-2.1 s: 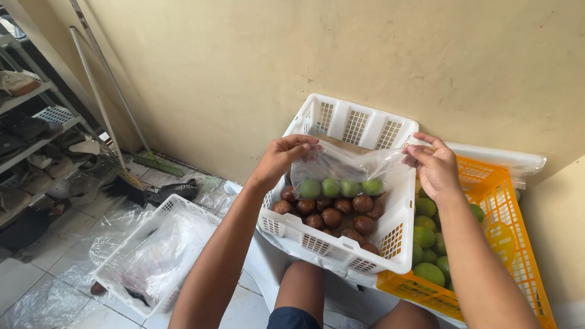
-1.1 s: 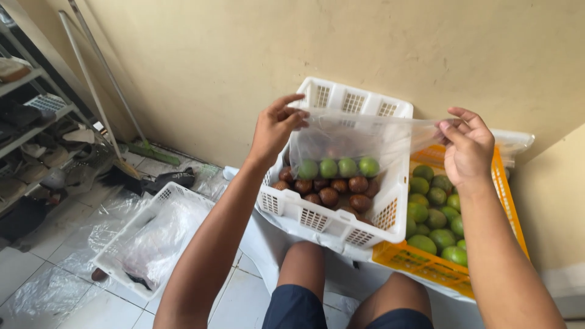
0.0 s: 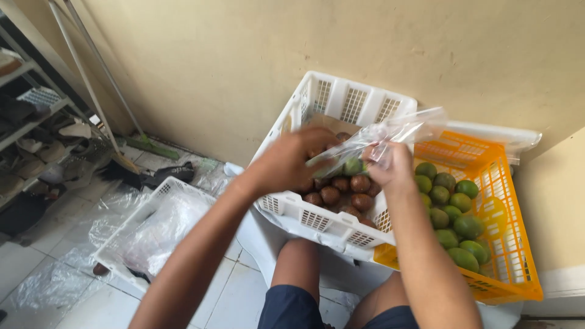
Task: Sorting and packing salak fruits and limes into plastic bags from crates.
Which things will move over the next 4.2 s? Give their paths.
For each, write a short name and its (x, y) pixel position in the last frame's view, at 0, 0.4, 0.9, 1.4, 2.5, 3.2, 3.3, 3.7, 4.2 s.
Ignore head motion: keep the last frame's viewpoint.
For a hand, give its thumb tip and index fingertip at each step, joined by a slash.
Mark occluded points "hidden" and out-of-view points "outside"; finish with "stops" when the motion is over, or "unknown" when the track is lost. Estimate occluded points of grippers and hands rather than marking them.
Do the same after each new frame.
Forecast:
clear zip bag with four limes: (358, 151) (362, 149) (352, 141) (346, 132) (348, 141) (340, 139) (340, 141) (338, 138) (339, 146)
left hand: (329, 163)/(340, 144) (330, 169)/(329, 136) (328, 129)/(325, 127) (298, 97)/(296, 107) (296, 126)/(293, 127) (289, 121)/(285, 114) (291, 122)/(289, 112) (287, 121)/(296, 117) (294, 142)/(296, 132)
right hand: (381, 140)/(380, 140) (377, 133)/(372, 143) (400, 143)/(426, 123) (405, 119)/(402, 124) (409, 132)/(410, 129) (402, 129)/(399, 128) (401, 129)/(399, 127) (396, 126)/(405, 117) (389, 137)/(390, 131)

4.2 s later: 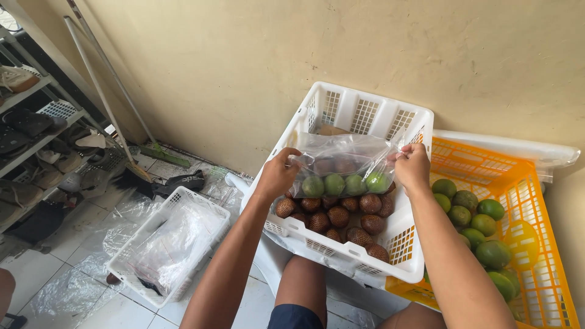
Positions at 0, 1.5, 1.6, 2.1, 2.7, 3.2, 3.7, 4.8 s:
left hand: (297, 165)/(300, 154) (277, 145)/(278, 130) (277, 145)/(278, 132) (281, 150)/(282, 134) (304, 170)/(299, 145) (290, 154)/(298, 142) (290, 155)/(296, 145) (286, 140)/(283, 123)
right hand: (401, 157)/(403, 151) (409, 139)/(401, 141) (406, 141)/(399, 144) (408, 145)/(400, 147) (396, 150)/(394, 156) (417, 140)/(407, 146) (418, 137)/(409, 144) (449, 134)/(453, 133)

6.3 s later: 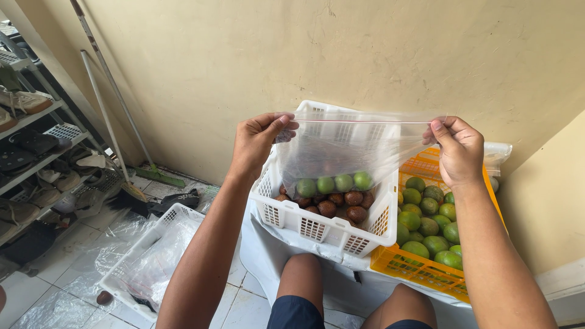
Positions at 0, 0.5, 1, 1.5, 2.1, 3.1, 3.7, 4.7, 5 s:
left hand: (286, 118)/(293, 118) (287, 121)/(295, 121) (292, 119)/(300, 120) (296, 121)/(303, 121) (302, 125)/(309, 125) (314, 131)/(319, 128) (334, 151)/(331, 134) (302, 116)/(303, 119) (294, 113)/(294, 112)
right hand: (434, 122)/(432, 124) (422, 135)/(424, 130) (426, 130)/(428, 134) (412, 132)/(414, 137) (390, 133)/(391, 136) (367, 148)/(367, 134) (359, 137)/(361, 139) (417, 195)/(402, 143) (405, 175)/(401, 147)

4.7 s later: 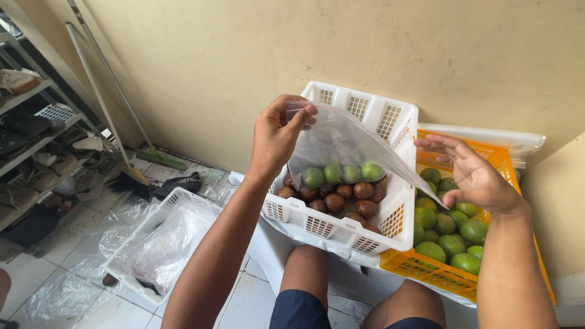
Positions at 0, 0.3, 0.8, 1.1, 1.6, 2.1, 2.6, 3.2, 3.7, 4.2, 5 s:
clear zip bag with four limes: (345, 153) (349, 144) (353, 138) (352, 140) (354, 143) (356, 149) (357, 146) (359, 157) (373, 158) (380, 162) (380, 166)
left hand: (313, 106)/(313, 109) (303, 102)/(302, 100) (297, 99)/(286, 95) (298, 107)/(311, 107) (310, 107)/(317, 97) (306, 106)/(308, 109) (313, 123)/(312, 110) (304, 134)/(302, 146) (364, 149)/(355, 151) (368, 155)/(361, 155) (376, 153)/(353, 160)
right hand: (444, 201)/(429, 138) (429, 174)/(426, 142) (462, 107)/(486, 100) (457, 114)/(458, 106) (454, 117)/(456, 105) (469, 119)/(475, 112) (452, 137)/(451, 113) (445, 132)/(442, 131) (447, 132)/(444, 125) (413, 156)/(417, 124) (393, 160)/(395, 166)

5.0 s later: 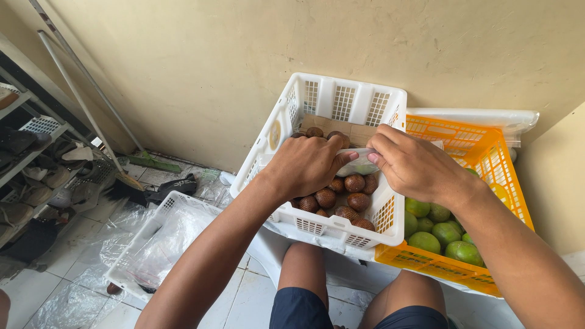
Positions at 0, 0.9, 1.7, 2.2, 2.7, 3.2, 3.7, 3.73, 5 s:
clear zip bag with four limes: (359, 162) (347, 160) (346, 163) (340, 165) stops
left hand: (353, 149)/(331, 157) (336, 145)/(332, 141) (327, 164)/(320, 151) (314, 164)/(309, 161) (292, 165)/(291, 162) (288, 153)/(289, 160) (291, 164)/(290, 159) (291, 163)/(291, 157) (325, 162)/(326, 155)
right hand: (372, 155)/(376, 160) (372, 142)/(376, 140) (371, 164)/(374, 147) (385, 159)/(386, 153) (414, 143)/(405, 142) (401, 152)/(407, 149) (403, 142)/(401, 145) (405, 141)/(400, 145) (372, 154)/(362, 155)

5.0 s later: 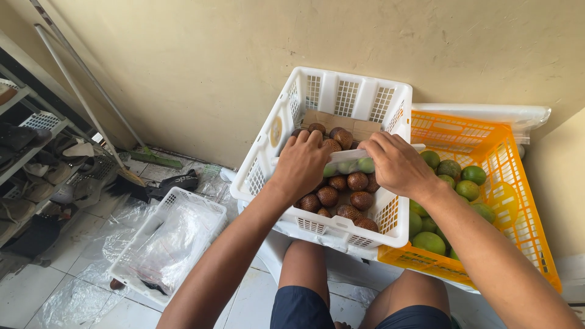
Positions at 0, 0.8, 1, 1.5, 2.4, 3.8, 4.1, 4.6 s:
clear zip bag with four limes: (344, 163) (347, 163) (344, 159) (347, 160) (344, 162) (336, 177) (355, 139) (487, 136)
left hand: (327, 160)/(328, 153) (334, 161)/(334, 154) (326, 152)/(326, 147) (344, 153)/(327, 149) (344, 171)/(327, 161) (333, 144)/(329, 149) (284, 120)/(279, 119) (304, 116)/(301, 121)
right hand: (375, 152)/(365, 153) (361, 150)/(365, 154) (357, 143)/(355, 147) (357, 153)/(359, 147) (351, 166)/(347, 152) (350, 163)/(342, 158) (382, 129)/(379, 125) (506, 124)/(505, 120)

